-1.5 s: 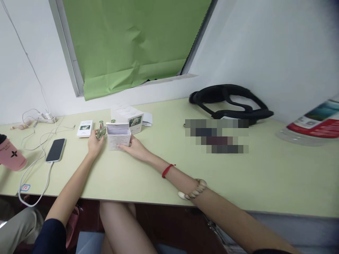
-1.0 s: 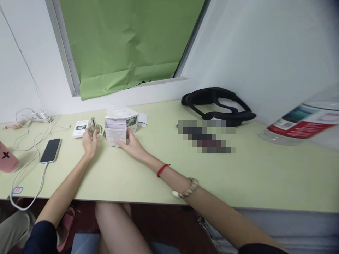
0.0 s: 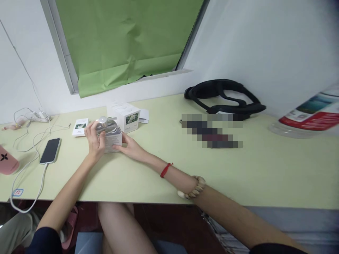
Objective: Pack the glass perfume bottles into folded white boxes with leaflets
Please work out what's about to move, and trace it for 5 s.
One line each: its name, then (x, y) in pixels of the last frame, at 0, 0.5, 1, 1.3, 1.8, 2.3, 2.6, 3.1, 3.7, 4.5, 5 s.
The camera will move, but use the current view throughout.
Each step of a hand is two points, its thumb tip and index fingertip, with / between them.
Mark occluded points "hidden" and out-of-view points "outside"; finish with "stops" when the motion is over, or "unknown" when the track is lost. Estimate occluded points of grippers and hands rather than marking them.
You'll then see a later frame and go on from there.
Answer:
white printed perfume box: (112, 140) (115, 142) (113, 143) (114, 142) (115, 141) (115, 140) (115, 140) (117, 141) (118, 140) stops
left hand: (102, 132)/(101, 122) (107, 133)/(107, 123) (110, 132)/(107, 125) (112, 132)/(110, 126) (111, 131)/(110, 128) (109, 130)/(106, 129) (111, 131)/(106, 131) (121, 140)/(111, 130) (124, 141)/(115, 127) (122, 138)/(112, 125) (118, 134)/(113, 128)
right hand: (112, 146)/(110, 134) (111, 147)/(110, 138) (115, 139)/(121, 118) (118, 135)/(114, 124) (116, 136)/(113, 127) (119, 135)/(120, 131) (117, 136)/(120, 132) (113, 142)/(110, 130) (113, 137)/(111, 132) (122, 133)/(120, 133) (129, 129)/(124, 128)

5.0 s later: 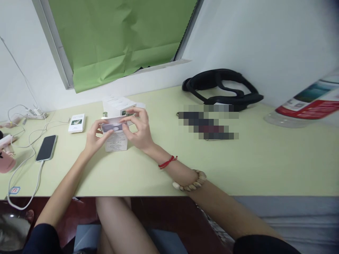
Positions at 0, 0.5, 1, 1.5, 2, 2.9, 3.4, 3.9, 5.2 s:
white printed perfume box: (115, 136) (117, 136) (116, 136) (115, 137) (116, 137) (117, 139) (118, 139) (117, 139) (131, 118)
left hand: (112, 130)/(108, 124) (115, 133)/(116, 129) (114, 132)/(112, 130) (111, 132)/(108, 126) (111, 130)/(113, 129) (113, 135)/(114, 134) (112, 135)/(114, 133) (111, 135)/(113, 131) (95, 130)/(96, 127)
right hand: (123, 124)/(119, 123) (123, 123)/(119, 123) (126, 124)/(120, 125) (122, 126)/(115, 125) (123, 121)/(119, 120) (120, 123)/(113, 127) (120, 123)/(113, 127) (117, 130)/(113, 130) (121, 135)/(136, 115)

